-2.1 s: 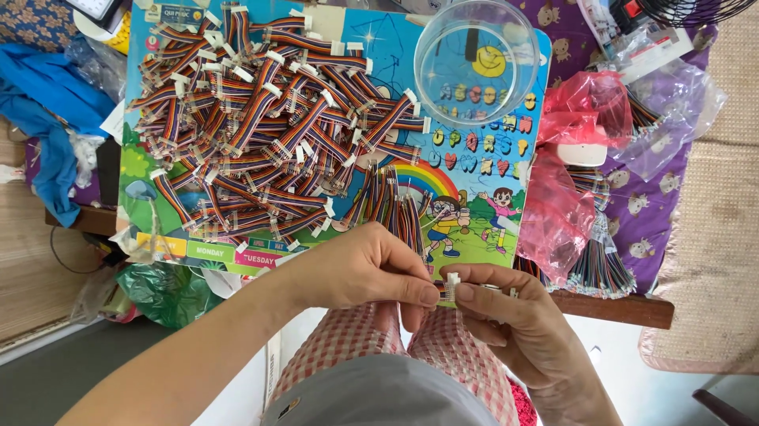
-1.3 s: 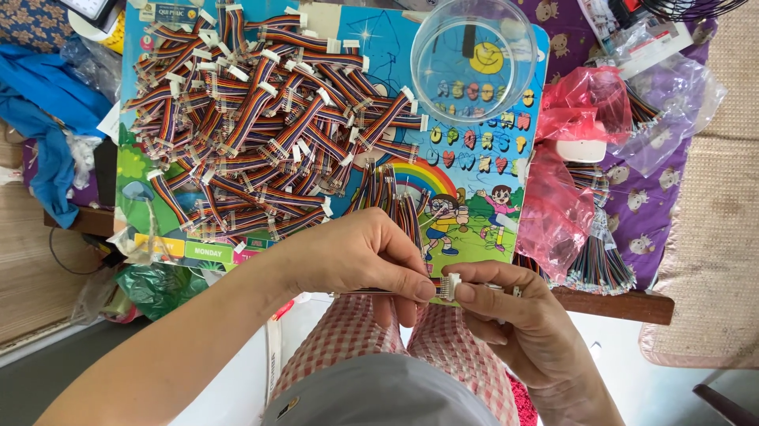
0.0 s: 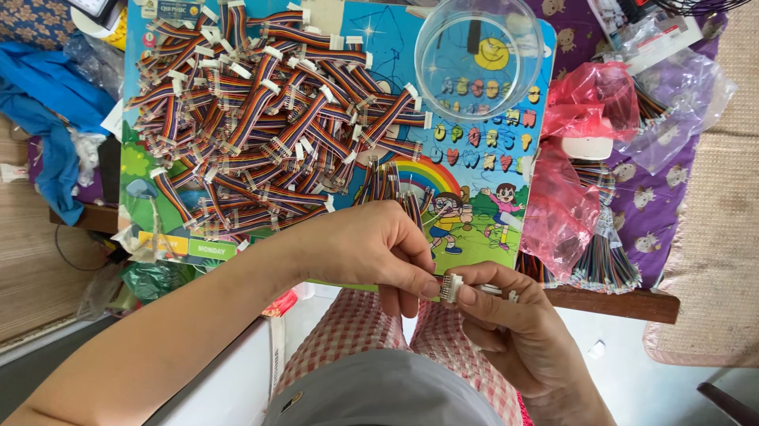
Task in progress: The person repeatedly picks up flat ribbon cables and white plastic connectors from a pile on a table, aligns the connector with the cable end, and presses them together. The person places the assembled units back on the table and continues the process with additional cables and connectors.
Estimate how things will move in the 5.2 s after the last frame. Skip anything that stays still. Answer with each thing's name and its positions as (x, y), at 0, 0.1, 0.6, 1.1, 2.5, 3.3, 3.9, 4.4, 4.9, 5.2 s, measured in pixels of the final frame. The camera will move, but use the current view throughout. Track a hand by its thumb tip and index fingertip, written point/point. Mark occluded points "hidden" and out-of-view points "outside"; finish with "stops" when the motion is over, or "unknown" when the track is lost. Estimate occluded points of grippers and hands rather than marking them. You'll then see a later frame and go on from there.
rainbow ribbon cable: (409, 285) (411, 281) (420, 269) (426, 276) (366, 115) stops
rainbow ribbon cable: hidden hidden hidden hidden hidden (408, 220) (410, 235) (415, 263) (416, 275) (408, 276)
white plastic connector: (453, 288) (449, 281) (454, 270) (454, 273) (377, 82) stops
white plastic connector: hidden hidden hidden hidden hidden hidden hidden hidden (460, 245) (439, 274)
handful of white connectors: (496, 292) (497, 290) (497, 289) (501, 288) (464, 274) (456, 273) (465, 292) (491, 289) (472, 282) (472, 287)
left hand: (438, 295)/(422, 302) (434, 288)/(421, 298) (451, 295)/(426, 299) (447, 258)/(414, 287) (381, 189)/(374, 202) (422, 251)/(434, 240) (409, 204)/(429, 208) (445, 258)/(448, 267) (433, 274)/(447, 280) (427, 283)/(432, 296)
right hand: (463, 296)/(457, 279) (451, 290)/(451, 279) (453, 283)/(455, 274) (452, 281)/(448, 268) (427, 256)/(424, 264) (415, 256)/(407, 256) (426, 275)/(418, 285) (478, 232)/(451, 237) (461, 251)/(453, 230) (434, 298)/(424, 262)

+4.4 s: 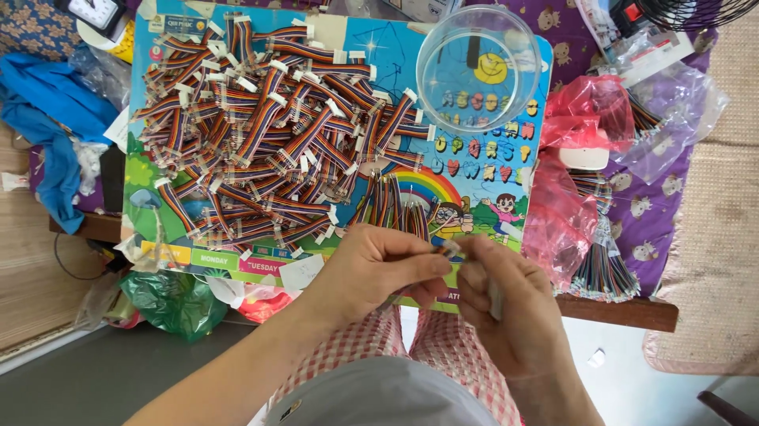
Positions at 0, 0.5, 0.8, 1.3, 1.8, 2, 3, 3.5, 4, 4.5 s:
rainbow ribbon cable: (417, 272) (418, 284) (411, 285) (403, 293) (399, 292) (401, 294) (413, 268) (412, 268) (407, 270) (412, 257)
white plastic connector: hidden (461, 254) (440, 283) (438, 295) (443, 294) (445, 295) (444, 280) (442, 276) (435, 281) (442, 268)
handful of white connectors: (492, 298) (473, 290) (473, 296) (482, 296) (494, 296) (499, 295) (489, 293) (483, 290) (477, 289) (484, 281)
left hand: (448, 268)/(450, 276) (436, 283)/(449, 289) (430, 293)/(434, 305) (422, 305)/(414, 323) (427, 307)/(413, 318) (427, 307)/(416, 318) (430, 280)/(403, 306) (432, 275)/(400, 291) (425, 279)/(391, 289) (431, 263)/(415, 275)
right hand: (480, 241)/(453, 246) (462, 260)/(454, 239) (436, 306)/(425, 270) (446, 303)/(437, 288) (450, 302)/(443, 284) (453, 303)/(446, 284) (444, 284)/(440, 272) (444, 285)/(446, 266) (440, 285)/(441, 272) (447, 275)/(446, 260)

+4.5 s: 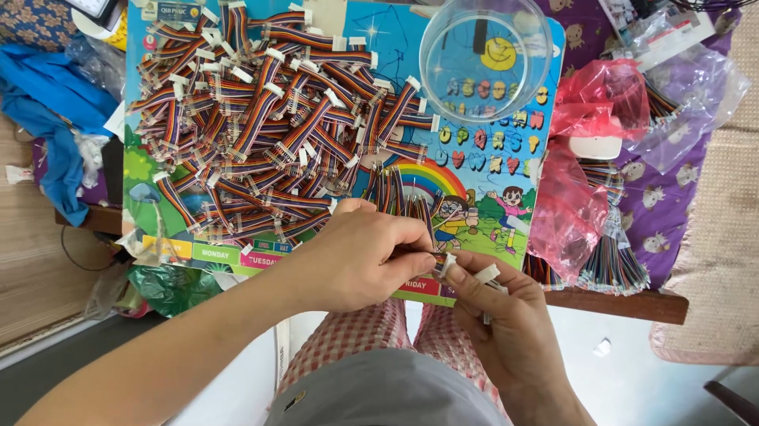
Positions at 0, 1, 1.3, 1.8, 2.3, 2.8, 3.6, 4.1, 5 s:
rainbow ribbon cable: (415, 254) (414, 155) stops
rainbow ribbon cable: hidden (385, 226) (402, 229) (394, 243) (366, 270) (368, 299) (370, 307) (372, 305) (355, 318)
white plastic connector: (447, 265) (444, 138) stops
handful of white connectors: (490, 279) (419, 309) (442, 292) (438, 299) (425, 327) (432, 320) (443, 309) (449, 325) (456, 320)
left hand: (435, 261)/(419, 273) (393, 227)/(382, 239) (408, 267)/(426, 253) (398, 278)/(421, 263) (361, 244)/(390, 248) (394, 293)/(398, 302) (388, 311)/(390, 333) (389, 315)/(389, 333) (393, 324)/(376, 343)
right hand: (452, 272)/(451, 257) (381, 271)/(381, 282) (395, 274)/(393, 297) (392, 286)/(384, 301) (371, 323)/(370, 339) (418, 267)/(395, 264) (422, 311)/(411, 280) (429, 300)/(421, 280) (424, 318)/(417, 297)

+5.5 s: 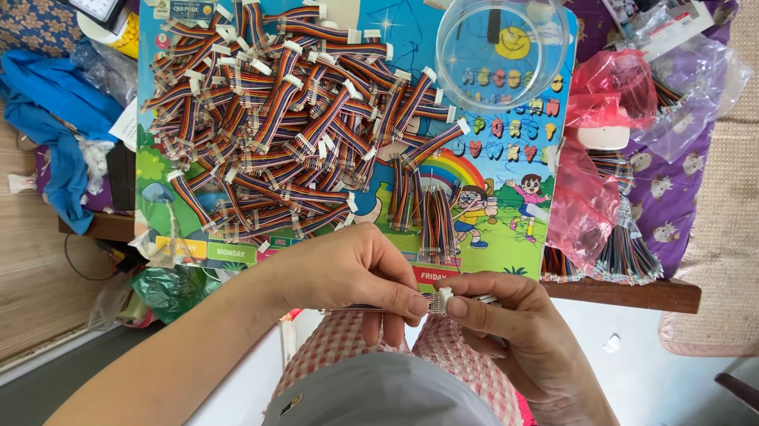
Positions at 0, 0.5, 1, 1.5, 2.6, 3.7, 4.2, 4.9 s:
rainbow ribbon cable: (391, 305) (402, 298) (410, 286) (417, 285) (353, 213) stops
rainbow ribbon cable: hidden hidden hidden hidden hidden (417, 219) (422, 225) (419, 247)
white plastic connector: (445, 299) (443, 297) (437, 291) (442, 284) (384, 208) hidden (381, 207) (381, 207)
handful of white connectors: (487, 305) (485, 302) (481, 304) (480, 298) (487, 299) (441, 290) (463, 275) (467, 308)
left hand: (427, 311)/(415, 328) (430, 304)/(416, 317) (428, 303)/(409, 314) (431, 289)/(413, 313) (375, 214)/(358, 223) (420, 212)/(408, 226) (442, 257)/(451, 246) (427, 219)/(446, 222)
right hand: (454, 310)/(448, 290) (452, 307)/(446, 290) (430, 301)/(432, 285) (444, 291)/(441, 279) (485, 253)/(460, 255) (431, 244)/(409, 259) (429, 267)/(445, 297) (425, 295)/(412, 287)

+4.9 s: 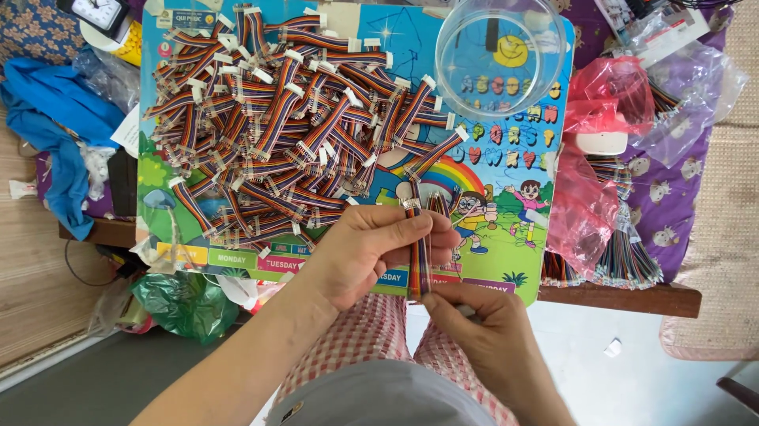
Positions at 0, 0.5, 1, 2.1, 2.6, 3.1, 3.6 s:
rainbow ribbon cable: (419, 251) (429, 314) (431, 308) (429, 327) (433, 298) (427, 293) (434, 305)
white plastic connector: hidden hidden hidden hidden hidden (472, 286) (456, 282)
handful of white connectors: (467, 311) (488, 319) (484, 314) (490, 323) (490, 324) (491, 326) (481, 323)
left hand: (427, 223)/(445, 226) (466, 304)/(442, 324) (465, 296)/(407, 313) (462, 311)/(472, 326) (463, 291)/(461, 308) (446, 292)/(449, 308) (453, 315)/(456, 333)
right hand: (425, 299)/(413, 291) (484, 268)/(460, 272) (474, 271)/(452, 263) (477, 277)/(464, 313) (470, 269)/(457, 261) (470, 289)/(450, 245) (469, 286)/(459, 269)

